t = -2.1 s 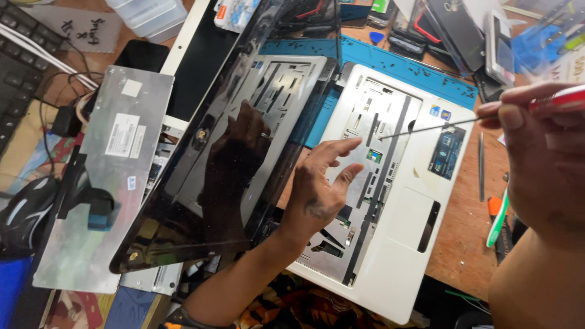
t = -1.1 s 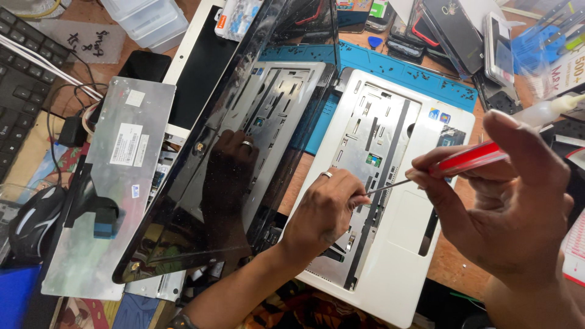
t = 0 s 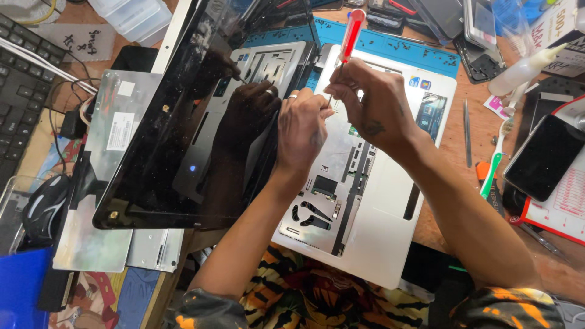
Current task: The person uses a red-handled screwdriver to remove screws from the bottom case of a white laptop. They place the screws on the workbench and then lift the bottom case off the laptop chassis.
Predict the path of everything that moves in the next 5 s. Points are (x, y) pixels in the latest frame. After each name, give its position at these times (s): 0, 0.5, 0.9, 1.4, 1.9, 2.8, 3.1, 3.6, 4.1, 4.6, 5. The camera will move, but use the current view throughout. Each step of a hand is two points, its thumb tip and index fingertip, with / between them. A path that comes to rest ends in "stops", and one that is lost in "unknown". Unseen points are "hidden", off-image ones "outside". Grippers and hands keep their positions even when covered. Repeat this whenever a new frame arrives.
red-handled screwdriver: (345, 58) (345, 56) (343, 54) (328, 52) (345, 61) (345, 55) (347, 48) (337, 50) (338, 50) (343, 51) (344, 56)
left hand: (332, 104)/(326, 111) (316, 116)/(325, 109) (325, 109)/(326, 98) (332, 98)/(335, 93) (334, 100)/(339, 91) (339, 95)/(343, 90) (340, 92)/(345, 87) (335, 95)/(342, 91) stops
right hand: (332, 85)/(336, 82) (331, 85)/(335, 80) (336, 83)/(333, 78) (330, 86)/(325, 67) (323, 87)/(342, 86) (346, 55)/(342, 23) (335, 52)/(352, 5) (331, 53)/(339, 12) (334, 54)/(343, 10) (333, 52)/(344, 14) (334, 64)/(340, 34)

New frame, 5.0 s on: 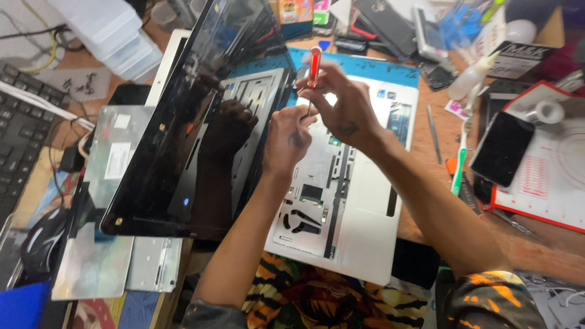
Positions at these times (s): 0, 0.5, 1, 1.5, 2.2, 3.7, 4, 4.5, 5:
red-handled screwdriver: (313, 80) (466, 28) (443, 46) (441, 47) (439, 48) (428, 55) (438, 52) (461, 54) (463, 59)
left hand: (313, 113)/(314, 110) (321, 93)/(325, 77) (318, 97)/(315, 84) (315, 95)/(314, 86) (313, 98)/(313, 88) (321, 102)/(318, 87) (319, 102)/(317, 86) (366, 86)/(358, 73) (372, 77)/(371, 77)
right hand: (303, 87)/(306, 62) (449, 27)/(453, 26) (426, 44)/(429, 44) (425, 44)/(430, 44) (425, 45)/(427, 45) (414, 52)/(419, 53) (422, 50)/(425, 51) (441, 51)/(442, 52) (439, 57)/(439, 59)

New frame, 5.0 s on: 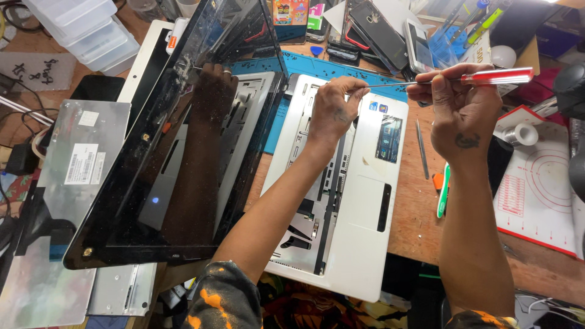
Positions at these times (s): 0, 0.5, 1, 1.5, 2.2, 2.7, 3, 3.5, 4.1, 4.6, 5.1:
red-handled screwdriver: (462, 80) (451, 83) (413, 69) (362, 57) (352, 70) (350, 74) (344, 79) (340, 81) (341, 80) (347, 77) (346, 77)
left hand: (369, 89)/(367, 89) (355, 97)/(353, 100) (346, 93)/(337, 104) (331, 119)/(329, 113) (313, 129)/(324, 120) (314, 122)/(322, 117) (317, 121)/(323, 119) (319, 120)/(322, 122) (330, 116)/(326, 114) (328, 114)/(326, 113) (321, 114)/(324, 117)
right hand: (439, 75)/(438, 78) (426, 82)/(428, 83) (390, 74)/(402, 72) (348, 70)/(359, 72) (337, 83)/(347, 79) (338, 86)/(343, 84) (340, 89)/(338, 87) (336, 91)/(335, 89) (326, 94)/(343, 91) (330, 91)/(337, 87) (329, 91)/(337, 90)

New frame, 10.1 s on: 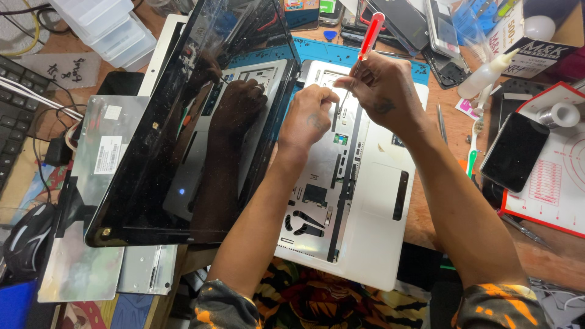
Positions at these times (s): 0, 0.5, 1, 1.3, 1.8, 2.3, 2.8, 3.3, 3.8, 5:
red-handled screwdriver: (361, 58) (361, 58) (371, 49) (378, 42) (431, 23) (460, 11) (381, 47) (382, 15) (357, 10) (341, 28)
left hand: (328, 102)/(336, 99) (328, 101)/(335, 100) (336, 115)/(337, 105) (343, 108)/(341, 106) (333, 79)/(330, 75) (321, 62)/(320, 65) (344, 76)/(342, 73) (338, 67)/(338, 71) (337, 82)/(336, 78) (320, 99)/(331, 91)
right hand: (336, 81)/(355, 81) (335, 82)/(354, 81) (342, 76)/(360, 75) (345, 69)/(363, 67) (382, 36)/(390, 42) (406, 27)/(417, 23) (399, 29)/(400, 34) (359, 40)/(358, 39) (344, 40)/(351, 35) (330, 58)/(339, 53)

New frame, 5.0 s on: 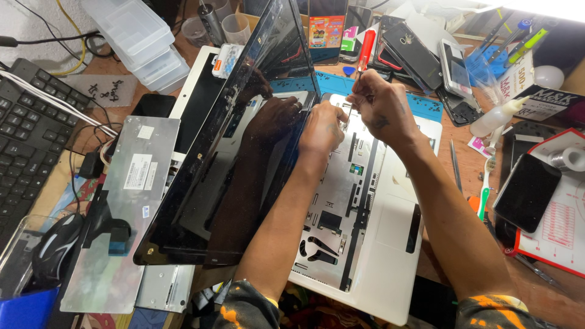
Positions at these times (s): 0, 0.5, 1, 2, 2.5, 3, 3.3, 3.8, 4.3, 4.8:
red-handled screwdriver: (361, 69) (362, 76) (366, 81) (372, 70) (375, 70) (372, 67) (366, 69) (367, 65) (374, 69) (373, 72)
left hand: (336, 130)/(347, 123) (354, 116)/(352, 111) (354, 113)/(359, 102) (361, 103)/(370, 102) (363, 105)/(369, 109) (350, 116)/(365, 114) (346, 118)/(362, 114) (349, 120)/(360, 117) (353, 121)/(362, 119) (353, 118)/(365, 119)
right hand: (350, 95)/(358, 91) (348, 98)/(356, 99) (350, 98)/(364, 97) (361, 69)/(371, 41) (371, 69)/(377, 40) (365, 68)/(374, 41) (358, 67)/(369, 40) (368, 65)/(371, 39) (359, 64)/(379, 37) (364, 73)/(386, 46)

